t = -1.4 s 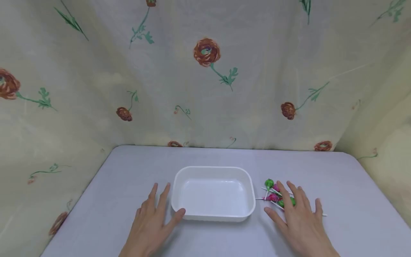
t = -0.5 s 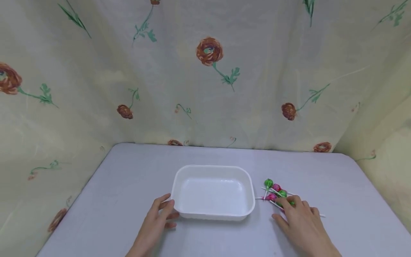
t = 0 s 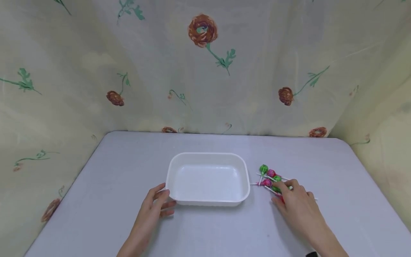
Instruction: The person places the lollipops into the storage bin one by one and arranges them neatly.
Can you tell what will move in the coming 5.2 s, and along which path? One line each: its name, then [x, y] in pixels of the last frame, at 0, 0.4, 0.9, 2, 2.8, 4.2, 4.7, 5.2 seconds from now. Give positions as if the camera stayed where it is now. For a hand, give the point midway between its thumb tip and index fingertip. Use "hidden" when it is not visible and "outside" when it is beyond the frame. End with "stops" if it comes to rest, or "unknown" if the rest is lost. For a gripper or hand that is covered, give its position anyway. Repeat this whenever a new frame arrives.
red lollipop: [283, 200] [283, 200] [283, 200] [286, 197] [286, 185] [260, 180] [250, 176] [233, 173]
right hand: [272, 188] [278, 187] [286, 194] [285, 196] [281, 181] [260, 172] [252, 168] [236, 166]

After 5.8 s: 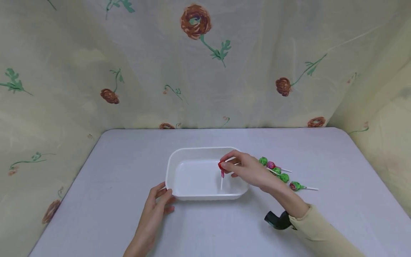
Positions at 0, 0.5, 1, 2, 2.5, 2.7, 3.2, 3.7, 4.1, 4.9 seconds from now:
red lollipop: [222, 168] [217, 169] [209, 169] [194, 175] [189, 175] [189, 175] [186, 174] [181, 177] stops
right hand: [225, 162] [220, 163] [214, 163] [199, 169] [194, 169] [194, 169] [192, 168] [187, 172] stops

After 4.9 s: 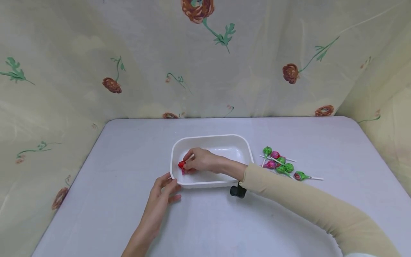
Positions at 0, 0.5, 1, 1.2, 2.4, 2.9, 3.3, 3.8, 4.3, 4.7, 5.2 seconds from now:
right hand: [190, 163] [192, 163] [202, 156] [207, 154] [253, 146] [266, 142] [267, 142] [267, 145] [267, 149] [265, 149] [263, 146]

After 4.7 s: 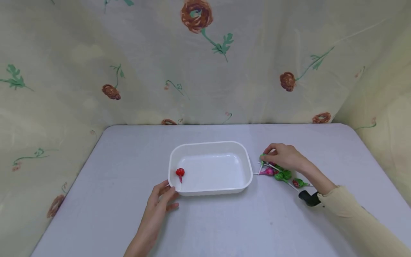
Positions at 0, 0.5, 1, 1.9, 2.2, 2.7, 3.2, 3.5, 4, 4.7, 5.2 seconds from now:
green lollipop: [263, 158] [261, 155] [262, 144] [240, 151] [231, 155] [221, 157] [212, 164] [208, 168] [201, 170] [193, 173] [188, 174]
right hand: [264, 155] [262, 152] [260, 141] [240, 146] [234, 149] [224, 152] [215, 159] [212, 163] [206, 165] [198, 167] [194, 169]

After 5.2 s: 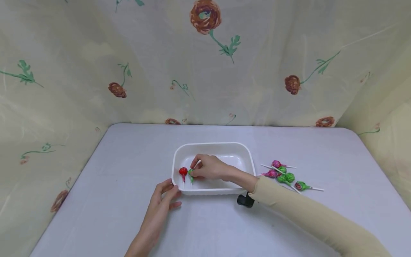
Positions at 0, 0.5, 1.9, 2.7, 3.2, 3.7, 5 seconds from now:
right hand: [198, 169] [196, 169] [201, 165] [216, 160] [236, 156] [254, 153] [275, 156]

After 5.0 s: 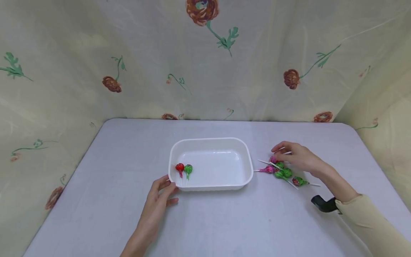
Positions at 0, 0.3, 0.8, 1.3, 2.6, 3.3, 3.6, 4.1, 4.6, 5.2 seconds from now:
pink lollipop: [274, 159] [274, 159] [273, 158] [273, 157] [260, 148] [246, 149] [242, 152] [232, 154] [224, 156] [215, 159]
right hand: [273, 152] [272, 154] [271, 156] [269, 155] [258, 142] [247, 145] [243, 147] [234, 150] [226, 153] [218, 156]

